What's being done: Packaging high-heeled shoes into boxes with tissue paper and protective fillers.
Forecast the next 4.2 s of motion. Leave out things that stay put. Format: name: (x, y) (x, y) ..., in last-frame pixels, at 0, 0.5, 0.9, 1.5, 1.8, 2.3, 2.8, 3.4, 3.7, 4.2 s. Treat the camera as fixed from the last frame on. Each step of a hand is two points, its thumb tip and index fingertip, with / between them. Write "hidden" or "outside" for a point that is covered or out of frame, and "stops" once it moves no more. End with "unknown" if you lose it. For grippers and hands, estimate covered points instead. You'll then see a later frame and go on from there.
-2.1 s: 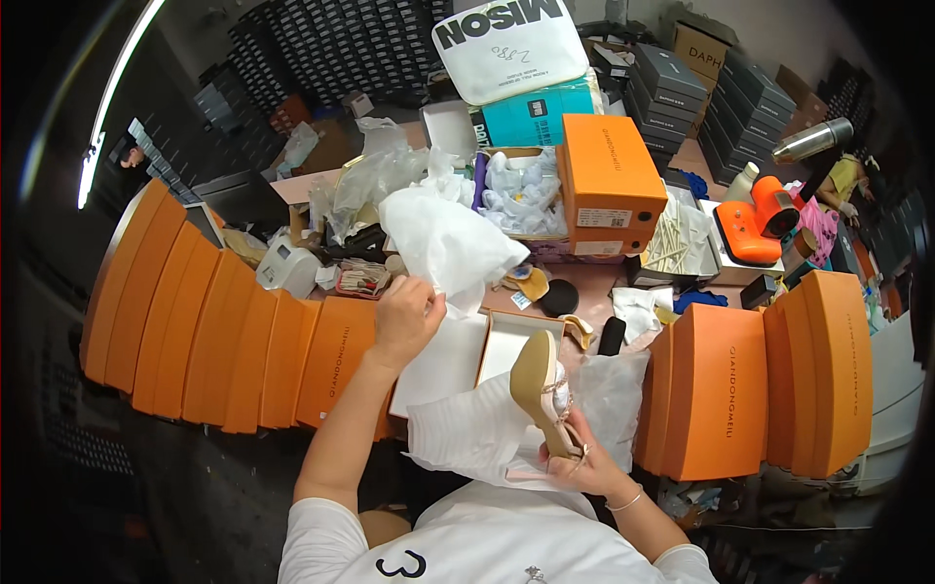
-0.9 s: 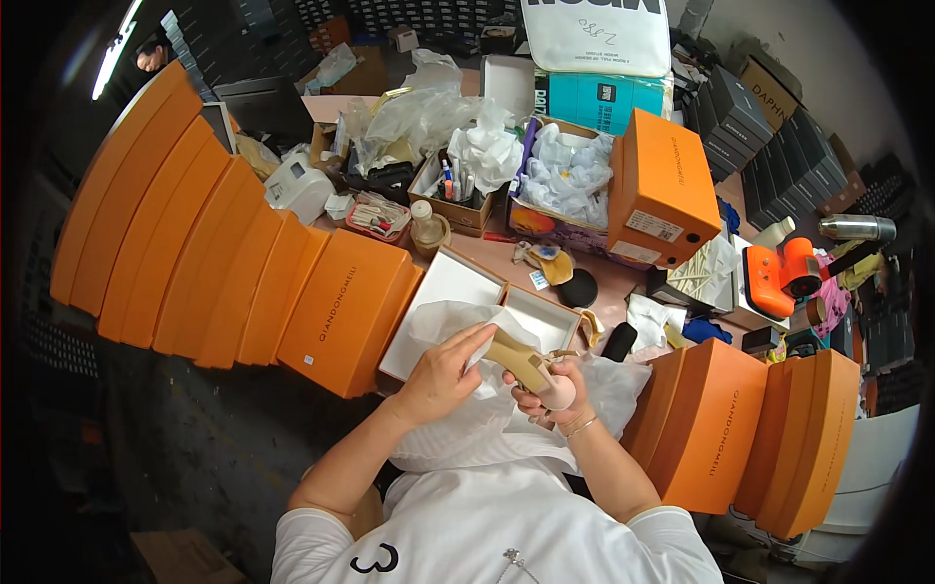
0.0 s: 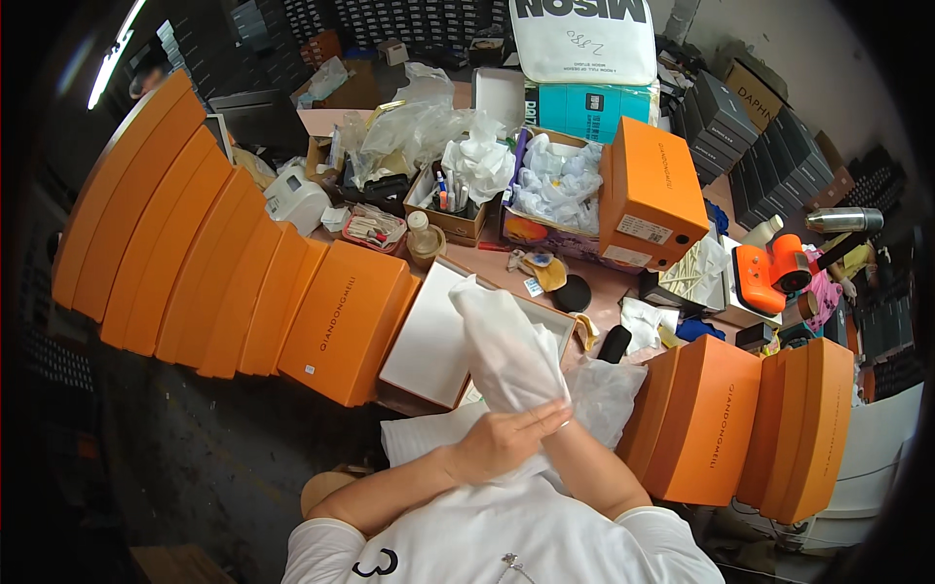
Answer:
white translucent shoe dust bag: (508, 350) (374, 292) (327, 302) (340, 286) stops
white ribbed tissue paper sheet: (431, 438) (431, 438) (469, 444) (449, 440) (450, 352) (528, 360) (531, 371) (529, 337) (515, 334) (526, 386)
left hand: (538, 432)/(570, 410) (385, 339)/(383, 327) (306, 322)/(298, 307) (392, 395)/(383, 372) (348, 326)/(315, 294) (410, 344)/(418, 323) (427, 362)/(437, 345) (428, 332)/(444, 324) (403, 357)/(417, 352) (412, 380)/(414, 372)
right hand: (488, 352)/(478, 340) (471, 410)/(445, 364) (521, 428)/(526, 395) (514, 442)/(522, 399) (584, 397)/(584, 387) (648, 377)/(648, 370) (621, 377)/(639, 347) (563, 405)/(564, 380) (533, 362)/(539, 329) (543, 426)/(544, 430)

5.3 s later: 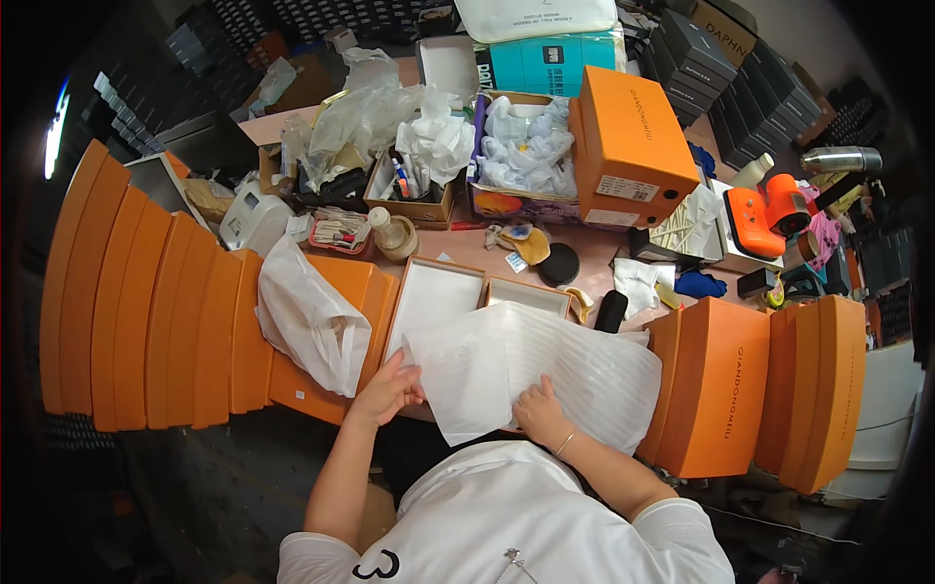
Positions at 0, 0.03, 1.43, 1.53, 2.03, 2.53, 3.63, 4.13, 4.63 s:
white translucent shoe dust bag: (310, 317) (310, 317) (310, 317) (310, 317) (310, 317) (296, 307) (576, 335) (680, 333) (518, 307)
white ribbed tissue paper sheet: (523, 368) (523, 369) (505, 355) (505, 354) (533, 370) (437, 380) (437, 380) (490, 353) (495, 343)
left hand: (423, 364)/(425, 344) (418, 364)/(425, 350) (437, 281)/(443, 277) (452, 279)/(458, 275) (392, 303)/(368, 273) (304, 359)/(304, 348) (531, 404)/(501, 356) (434, 391)/(414, 385) (464, 352)/(447, 340)
right hand: (514, 413)/(514, 402) (516, 416)/(517, 406) (509, 371)/(509, 344) (503, 403)/(499, 374) (514, 385)/(514, 349) (354, 306)/(328, 292) (548, 299)/(516, 290) (605, 269)/(583, 259) (499, 294)/(481, 293)

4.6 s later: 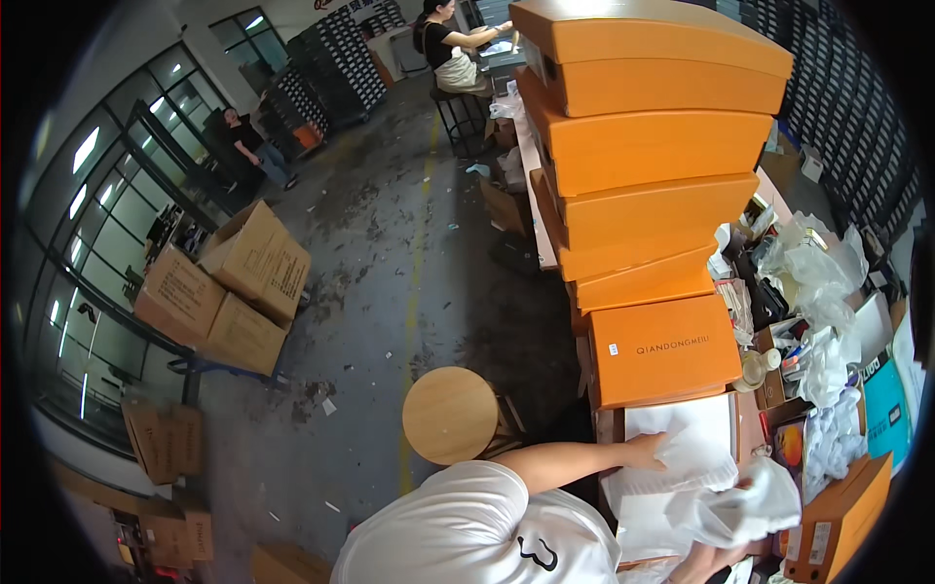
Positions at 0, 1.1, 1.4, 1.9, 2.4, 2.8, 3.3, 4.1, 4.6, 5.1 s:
white translucent shoe dust bag: (738, 511) (678, 513) (670, 521) hidden hidden hidden hidden hidden hidden hidden
white ribbed tissue paper sheet: (672, 489) (692, 494) (689, 508) (697, 527) (689, 526) (693, 527) (690, 528) (707, 515) (692, 504) (694, 519)
left hand: (660, 468)/(663, 445) (700, 460)/(701, 454) (709, 478)/(711, 472) (679, 535)/(682, 533) (617, 523)/(635, 514) (617, 526)/(632, 516) (617, 527)/(631, 517) (643, 557)/(667, 536) (638, 557)/(651, 541) (651, 504)/(641, 499)
right hand: (741, 489)/(735, 473) (650, 523)/(661, 517) (649, 529)/(664, 525) (642, 520)/(665, 517) (643, 524)/(664, 523) (643, 524)/(664, 523) (643, 521)/(665, 520) (645, 505)/(669, 504) (640, 497)/(664, 496) (644, 511)/(668, 510)

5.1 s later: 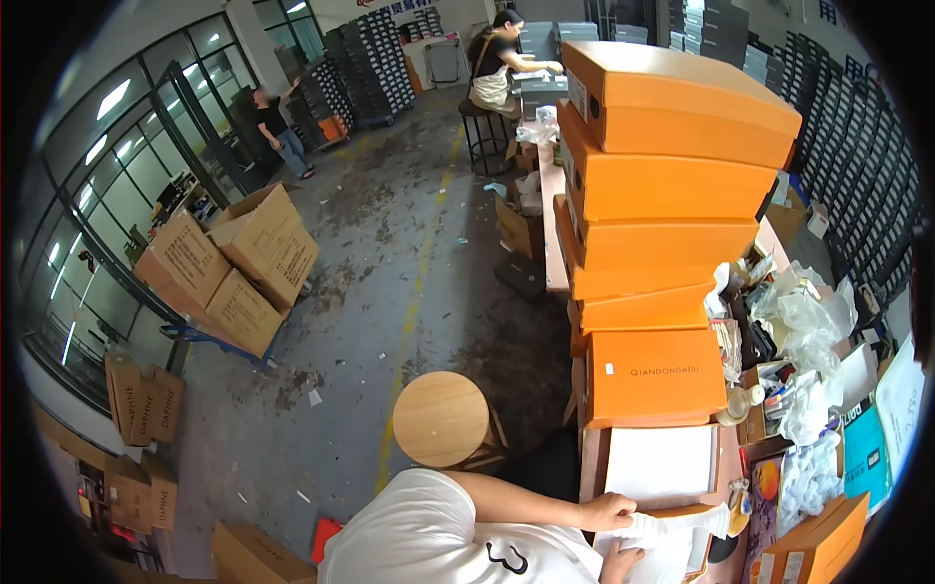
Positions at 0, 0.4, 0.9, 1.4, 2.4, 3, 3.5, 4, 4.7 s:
white translucent shoe dust bag: hidden hidden hidden (646, 540) (654, 531) (665, 543) (657, 538) (682, 523) (682, 523)
white ribbed tissue paper sheet: (669, 540) (671, 538) (669, 540) (666, 541) (669, 552) (652, 519) (639, 559) (636, 559) (649, 557)
left hand: (628, 521)/(620, 516) (624, 535)/(628, 531) (631, 528)/(626, 526) (641, 513)/(638, 512) (649, 483)/(644, 482) (616, 459)/(608, 456) (633, 499)/(620, 499) (619, 529)/(616, 532) (608, 546)/(632, 549)
right hand: (620, 532)/(642, 534) (619, 530)/(641, 534) (618, 532)/(641, 537) (619, 548)/(636, 544) (602, 539)/(627, 544) (630, 554)/(631, 544) (606, 543)/(622, 545) (599, 536)/(614, 528) (677, 581)/(691, 579)

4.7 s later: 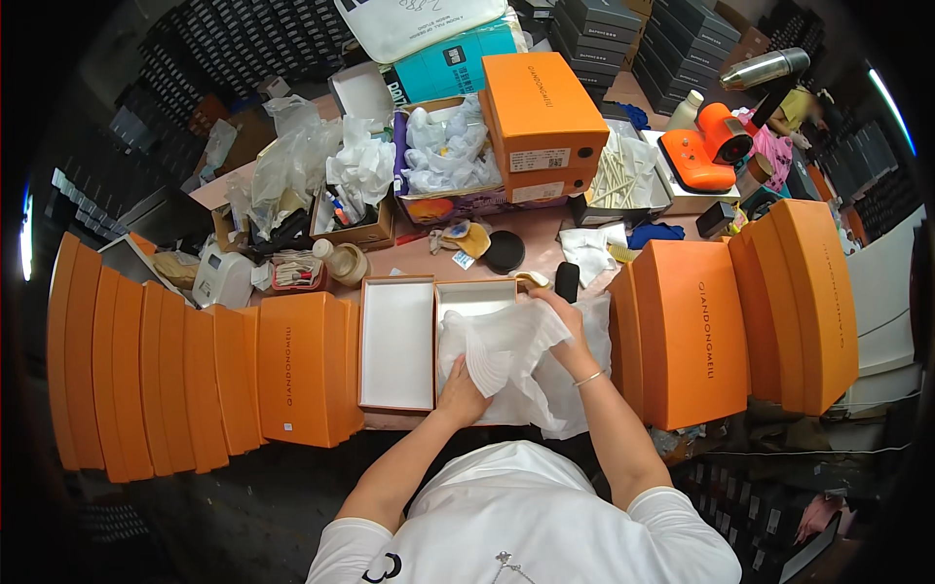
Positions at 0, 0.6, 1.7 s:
white translucent shoe dust bag: (573, 380) (573, 380) (364, 470)
left hand: (495, 389)/(498, 362) (493, 375)/(491, 328) (361, 381)/(415, 362)
right hand: (533, 312)/(533, 294) (592, 435)/(612, 399) (422, 477)/(402, 452)

